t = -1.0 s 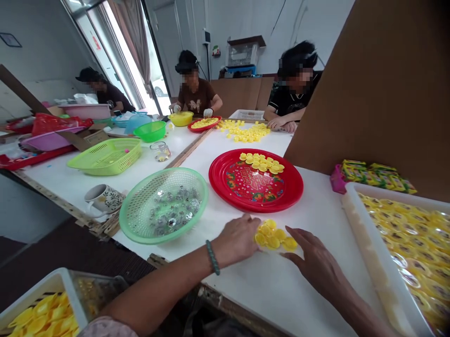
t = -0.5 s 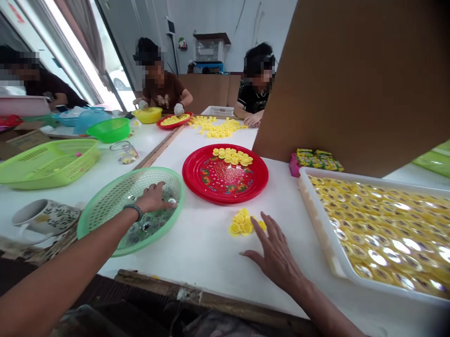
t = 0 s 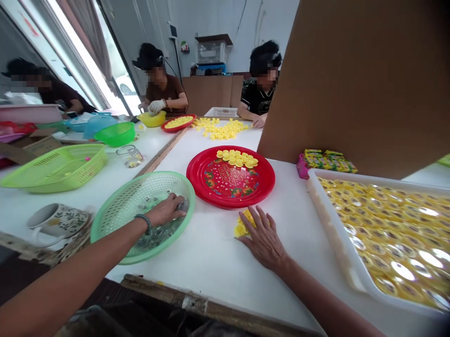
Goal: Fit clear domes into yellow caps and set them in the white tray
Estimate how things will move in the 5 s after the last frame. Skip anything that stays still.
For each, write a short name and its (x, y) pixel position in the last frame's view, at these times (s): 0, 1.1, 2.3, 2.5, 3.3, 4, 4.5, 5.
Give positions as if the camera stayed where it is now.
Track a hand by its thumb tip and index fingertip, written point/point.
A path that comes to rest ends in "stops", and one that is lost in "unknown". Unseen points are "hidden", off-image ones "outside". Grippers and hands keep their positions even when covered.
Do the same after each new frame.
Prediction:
handful of clear domes: (179, 206) (197, 227) (246, 281) stops
clear dome: hidden hidden (277, 256) (276, 251) (270, 260) (287, 267) (294, 264) (274, 257)
yellow cap: hidden hidden (245, 229) (245, 229) (243, 228) (263, 256) (273, 254) (272, 255)
left hand: (182, 212)/(184, 203) (209, 234)/(207, 229) (274, 255)/(273, 255) (274, 250)/(271, 250) (246, 234)/(245, 227) (255, 254)/(258, 247) (275, 264)/(271, 255) (268, 260)/(273, 255)
right hand: (240, 236)/(240, 214) (211, 290)/(201, 291) (283, 255)/(281, 257) (284, 250)/(280, 252) (269, 267)/(265, 251) (282, 272)/(284, 261) (291, 270)/(287, 255) (278, 262)/(271, 254)

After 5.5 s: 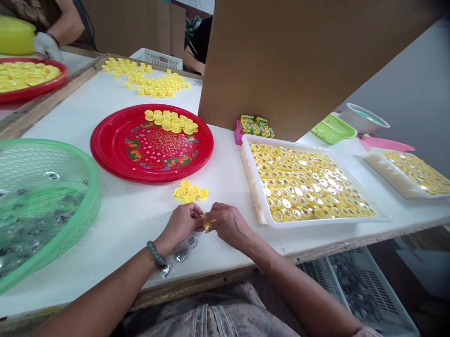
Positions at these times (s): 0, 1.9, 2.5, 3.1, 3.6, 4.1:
clear dome: (208, 224) (321, 207) (320, 207) hidden hidden hidden
yellow cap: (207, 225) (322, 208) (321, 208) hidden hidden hidden
clear dome: hidden hidden hidden hidden (201, 232) (211, 219)
right hand: (210, 224)/(206, 225) (317, 208)/(321, 206) (315, 210)/(320, 206) (256, 215)/(248, 210) (206, 236)/(197, 228) (217, 220)/(213, 218)

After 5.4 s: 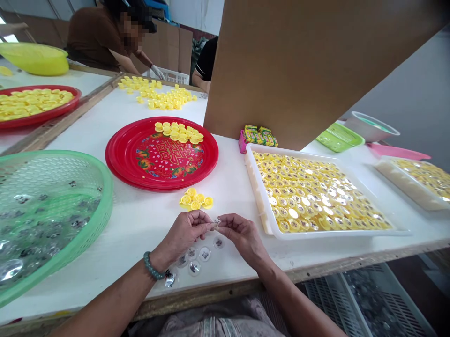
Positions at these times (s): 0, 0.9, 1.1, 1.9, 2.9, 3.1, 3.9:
yellow cap: hidden (194, 206) (194, 206) (198, 217) (208, 223) (208, 221) (210, 224)
left hand: (216, 224)/(212, 225) (211, 222)/(211, 234) (213, 219)/(214, 232) (202, 223)/(206, 210) (205, 224)/(209, 215) (209, 221)/(210, 215) (212, 218)/(206, 216)
right hand: (218, 227)/(218, 220) (212, 227)/(211, 218) (209, 230)/(208, 212) (216, 226)/(216, 216) (212, 229)/(208, 223) (212, 227)/(207, 224) (211, 227)/(209, 220)

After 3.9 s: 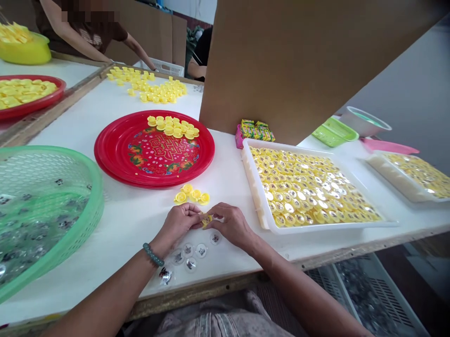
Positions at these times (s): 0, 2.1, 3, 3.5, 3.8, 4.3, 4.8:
clear dome: (215, 238) (215, 238) (213, 228) (210, 215) (209, 210) stops
left hand: (209, 215)/(202, 213) (190, 205)/(185, 203) (214, 230)/(214, 231) (209, 215)/(210, 216) (205, 211)/(205, 213) stops
right hand: (208, 223)/(206, 217) (279, 219)/(272, 212) (213, 229)/(216, 230) (210, 214)/(214, 213) (210, 209)/(211, 211) (210, 211)/(210, 208) (212, 210)/(212, 212)

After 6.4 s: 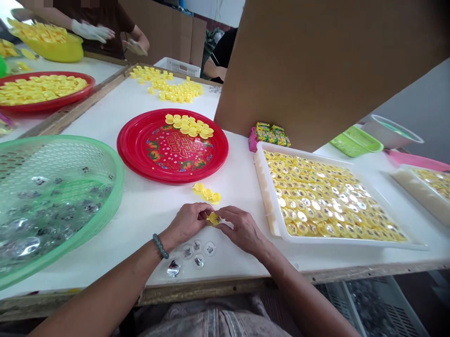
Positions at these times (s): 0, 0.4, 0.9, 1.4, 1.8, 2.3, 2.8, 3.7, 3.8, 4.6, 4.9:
clear dome: (220, 220) (215, 218) (214, 222) (223, 229) (299, 226) hidden hidden hidden hidden hidden hidden
yellow cap: (212, 218) (214, 220) (214, 224) (222, 229) (298, 227) hidden hidden hidden hidden hidden hidden
clear dome: (210, 249) (210, 249) (210, 249) (210, 249) (210, 249) (210, 249) (220, 229) (223, 214) (223, 213) (223, 216) (229, 217)
left hand: (212, 222)/(218, 216) (209, 218)/(217, 210) (221, 218)/(216, 212) (219, 220)/(211, 210) (220, 215)/(211, 210) (216, 211)/(209, 210) (219, 211)/(218, 218) (223, 214)/(221, 214) (223, 214)/(221, 212) (226, 216)/(222, 217) (227, 213)/(223, 211)
right hand: (221, 224)/(213, 216) (218, 222)/(211, 218) (217, 224)/(214, 224) (224, 232)/(221, 226) (298, 227)/(305, 227) (251, 247)/(242, 239) (224, 235)/(217, 232) (228, 215)/(225, 216) (228, 215)/(226, 207) (227, 223)/(224, 209) (225, 220)/(225, 212)

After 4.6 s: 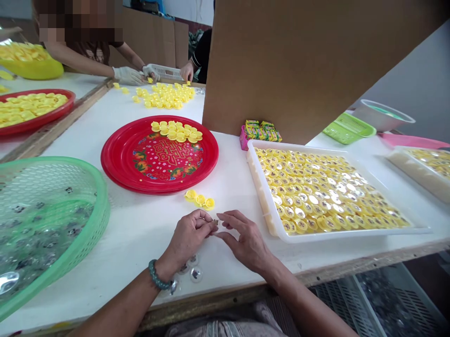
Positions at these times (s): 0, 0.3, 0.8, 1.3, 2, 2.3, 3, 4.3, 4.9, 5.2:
clear dome: (217, 223) (223, 223) (233, 224) (228, 233) (227, 236) (229, 237) (228, 237) (303, 215) (299, 221) hidden
yellow cap: (210, 203) (210, 203) (221, 224) (226, 233) (228, 237) (229, 238) (228, 238) (304, 216) (299, 222) hidden
left hand: (218, 223)/(215, 224) (219, 220)/(216, 217) (221, 227)/(230, 215) (229, 239)/(230, 219) (225, 237)/(232, 222) (232, 236)/(231, 224) (234, 236)/(225, 226) (217, 215)/(210, 210) (210, 211)/(204, 207) (204, 205)/(198, 202)
right hand: (219, 231)/(215, 216) (218, 227)/(218, 219) (232, 232)/(229, 221) (232, 238)/(225, 231) (236, 238)/(227, 232) (235, 245)/(228, 235) (229, 244)/(236, 237) (298, 229)/(298, 215) (300, 229)/(310, 230) (300, 221)/(304, 222)

